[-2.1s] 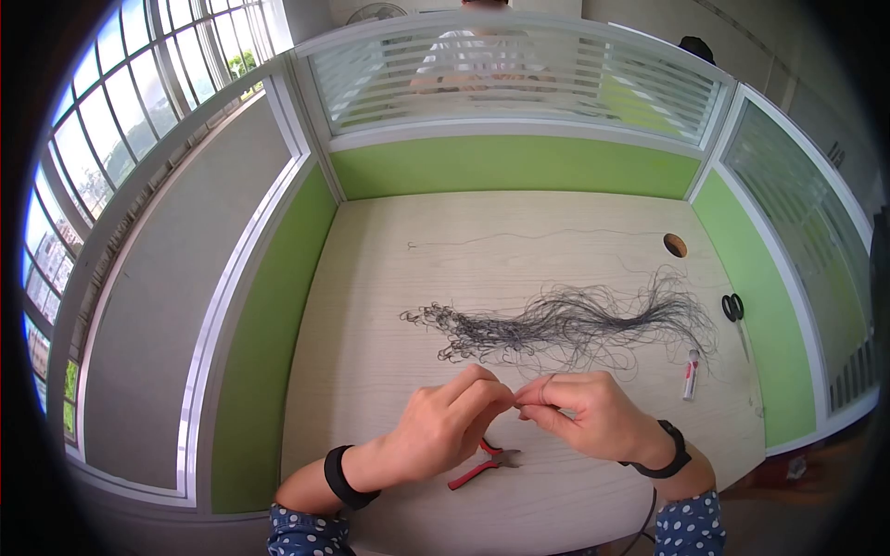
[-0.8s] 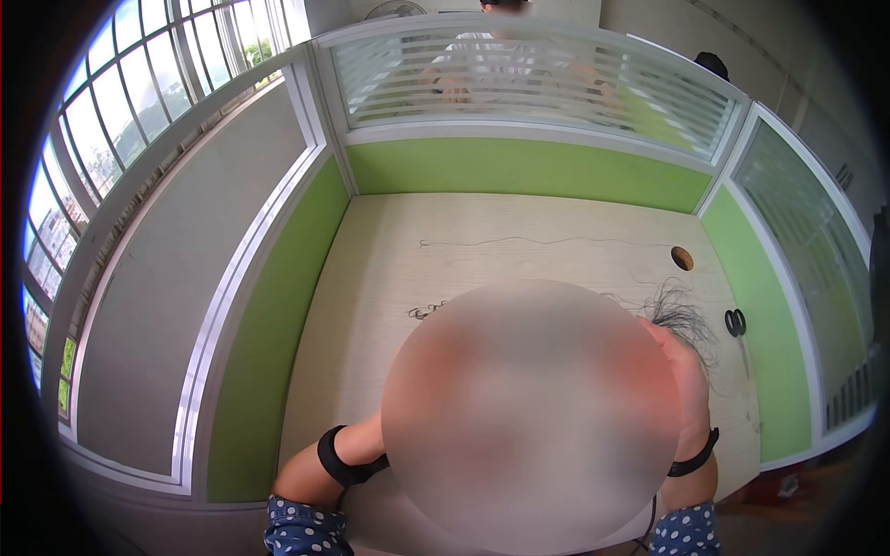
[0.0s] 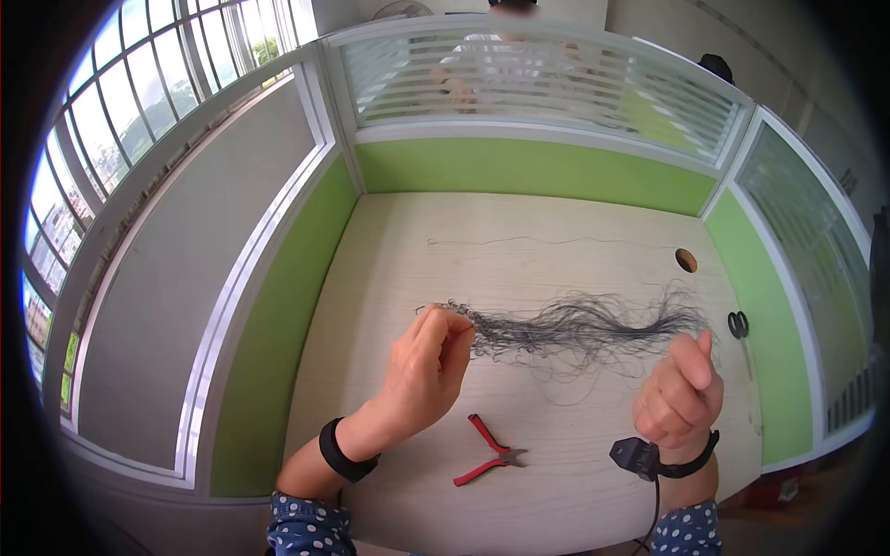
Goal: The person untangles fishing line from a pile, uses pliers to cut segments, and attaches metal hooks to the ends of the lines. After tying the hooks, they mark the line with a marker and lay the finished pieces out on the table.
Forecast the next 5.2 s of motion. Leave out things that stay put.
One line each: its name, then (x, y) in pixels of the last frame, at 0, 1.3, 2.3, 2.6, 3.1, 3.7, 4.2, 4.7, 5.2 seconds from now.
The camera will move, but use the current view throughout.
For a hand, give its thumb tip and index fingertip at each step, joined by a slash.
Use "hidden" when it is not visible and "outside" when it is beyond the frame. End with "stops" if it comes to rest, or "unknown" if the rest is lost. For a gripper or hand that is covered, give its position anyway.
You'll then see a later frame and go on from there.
red-handled pliers: (495, 456) (495, 456) (498, 458) (496, 436) (520, 386) (522, 397) (523, 395) (522, 392) (513, 388)
thin fishing line with hook: (584, 334) (533, 396) (546, 385) (549, 380) (553, 370) (551, 369) (550, 367) (547, 369) (540, 376)
left hand: (464, 332)/(461, 334) (520, 394)/(516, 394) (482, 469)/(481, 436) (483, 449)/(488, 427) (512, 362)/(542, 393) (515, 365)/(542, 410) (519, 364)/(535, 414) (515, 369)/(528, 415) (501, 355)/(520, 404)
right hand: (702, 338)/(697, 389) (540, 402)/(537, 402) (550, 387)/(553, 388) (553, 383)/(555, 385) (559, 370)/(561, 374) unknown

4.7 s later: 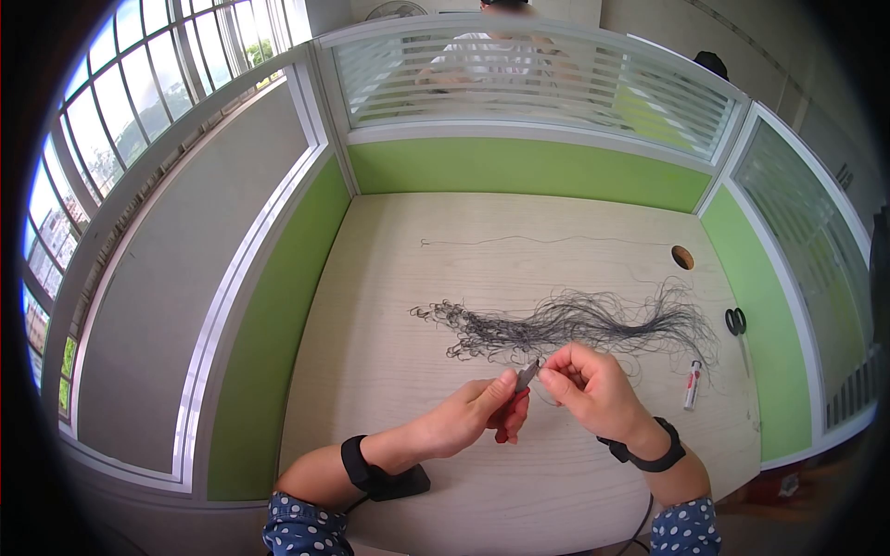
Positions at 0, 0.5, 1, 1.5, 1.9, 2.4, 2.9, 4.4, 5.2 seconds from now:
red-handled pliers: (516, 392) (507, 388) (507, 388) (506, 388) (509, 390) (516, 394) (476, 441) stops
thin fishing line with hook: (541, 368) (535, 376) (532, 382) (532, 383) (537, 365) (542, 367) (541, 370) (539, 227) (548, 237)
left hand: (509, 369)/(523, 415) (494, 355)/(514, 404) (491, 354)/(512, 404) (488, 352)/(511, 401) (497, 358)/(519, 407) (508, 370)/(525, 412) (517, 390)/(508, 375) (417, 243)/(413, 248) (416, 242)/(415, 246)
right hand: (544, 375)/(545, 378) (542, 396)/(574, 408) (537, 405)/(568, 418) (535, 406)/(569, 421) (541, 382)/(563, 377) (543, 375)/(549, 373) (550, 374)/(553, 371) (665, 206)/(662, 220) (677, 210)/(677, 219)

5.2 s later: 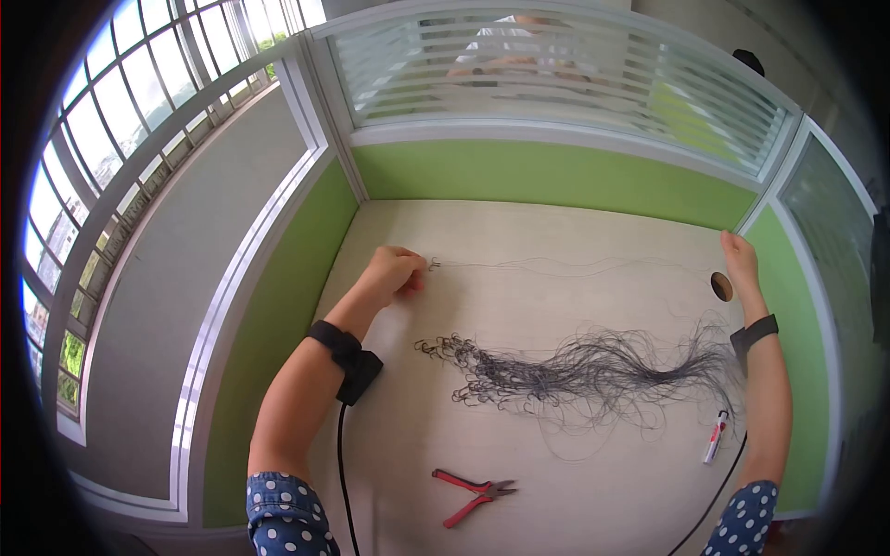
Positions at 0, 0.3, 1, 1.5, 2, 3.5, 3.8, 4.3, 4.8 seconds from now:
thin fishing line with hook: hidden hidden (523, 410) (522, 420) (517, 423) (533, 443) (616, 427) (658, 378) (590, 461)
left hand: (425, 263)/(424, 266) (452, 280)/(451, 288) (488, 390)/(481, 390) (497, 425)/(505, 414) (499, 424)/(498, 419) (501, 411)/(498, 408) (476, 385)/(472, 382) (439, 377)/(438, 374) (405, 513)/(402, 499)
right hand: (721, 234)/(720, 243) (688, 302)/(690, 295) (535, 416)/(539, 411) (530, 422)/(536, 420) (522, 431)/(527, 423) (545, 480)/(542, 473) (808, 402)/(774, 449) (840, 347)/(843, 326) (797, 327)/(771, 316)

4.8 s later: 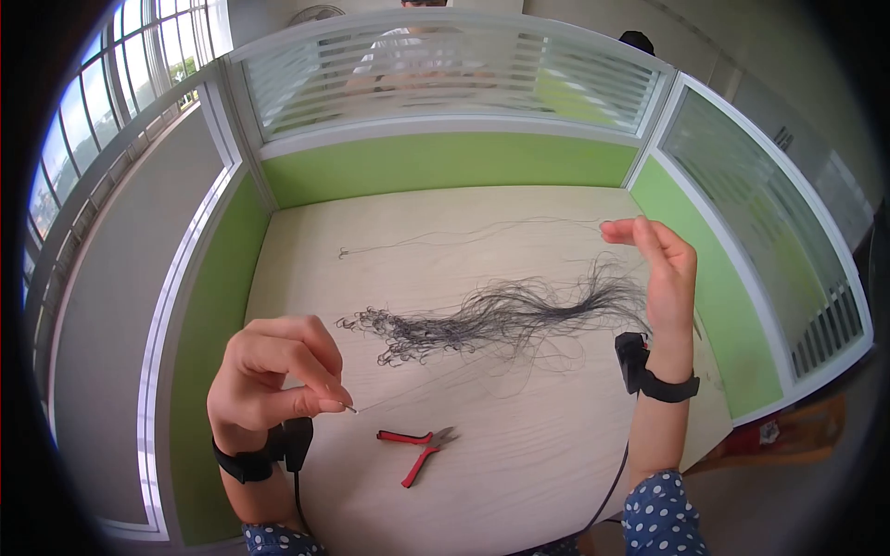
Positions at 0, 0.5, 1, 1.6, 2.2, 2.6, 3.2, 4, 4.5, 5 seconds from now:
red-handled pliers: (421, 446) (421, 446) (421, 446) (421, 446) (421, 446) (421, 446) (421, 446) (421, 446) (421, 446) (439, 437)
thin fishing line with hook: (487, 336) (460, 337) (518, 375) (462, 376) (481, 363) (467, 354) (491, 352) (457, 355) (457, 356) (469, 348)
left hand: (343, 413)/(337, 400) (306, 269)/(307, 273) (441, 412)/(452, 407) (398, 329)/(394, 339) (451, 370)/(442, 376) (444, 359)/(435, 369) (448, 369)/(438, 373) (451, 369)/(443, 362) (447, 366)/(439, 370) (434, 468)/(417, 435)
right hand: (662, 214)/(635, 214) (644, 402)/(627, 422) (706, 231)/(685, 205) (532, 411)/(530, 424) (554, 276)/(518, 303) (486, 348)/(486, 356) (584, 270)/(563, 310) (472, 364)/(474, 359) (470, 365)/(470, 357) (485, 356)/(487, 349)

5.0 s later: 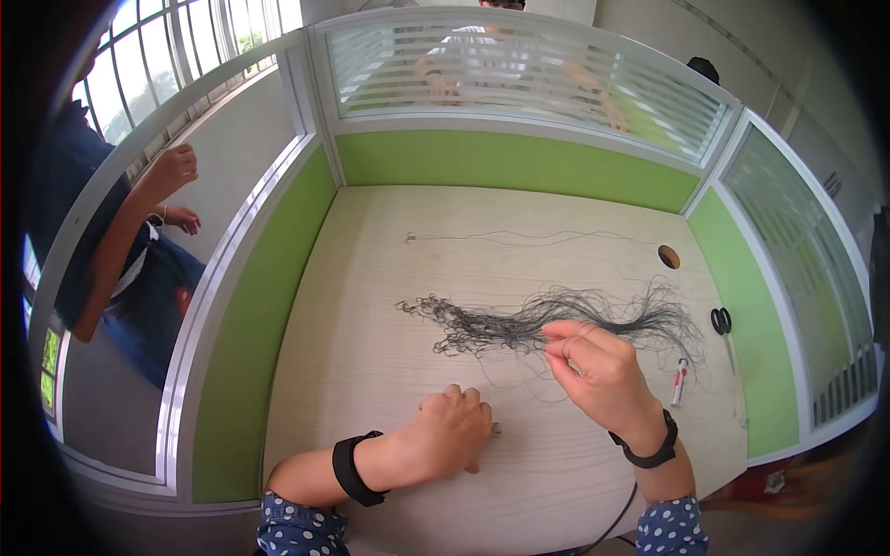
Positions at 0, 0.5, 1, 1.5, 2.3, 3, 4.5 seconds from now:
red-handled pliers: (487, 431) (505, 385) (519, 364) (519, 372) (521, 374) (531, 388) (480, 442)
thin fishing line with hook: (540, 346) (556, 335) (550, 337) (545, 340) (545, 341) (552, 356) (538, 381)
left hand: (473, 461)/(464, 427) (516, 373)/(513, 389) (527, 349)/(534, 384) (512, 338)/(534, 392) (517, 343)/(519, 401) (523, 353)/(532, 407) (534, 383)/(529, 376)
right hand: (553, 356)/(557, 349) (570, 340)/(580, 343) (562, 342)/(574, 346) (557, 347)/(569, 351) (556, 348)/(565, 349) (554, 369)/(576, 375) (543, 391)/(558, 393)

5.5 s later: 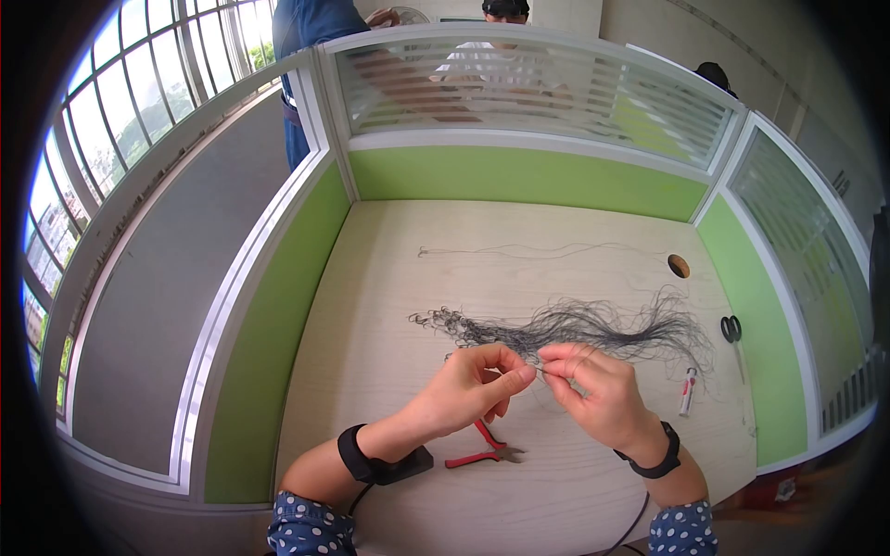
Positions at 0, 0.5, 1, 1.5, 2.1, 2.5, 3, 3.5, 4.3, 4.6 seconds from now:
thin fishing line with hook: (540, 368) (550, 331) (544, 237) (539, 243) (542, 248) (536, 251) (528, 250) (536, 255) stops
left hand: (529, 368)/(520, 381) (493, 320)/(488, 328) (429, 250)/(425, 255) (424, 254)/(420, 262) (419, 257)/(415, 264) (420, 258)/(415, 263) (399, 285)/(421, 262) (402, 286)/(422, 255) (458, 328)/(469, 316) unknown
right hand: (551, 377)/(553, 370) (654, 294)/(617, 318) (668, 224)/(661, 236) (670, 230)/(664, 241) (654, 244)/(656, 253) (648, 251)/(644, 248) (633, 268)/(613, 249) (633, 272)/(613, 252) (564, 395)/(553, 378) (544, 391)/(531, 364)

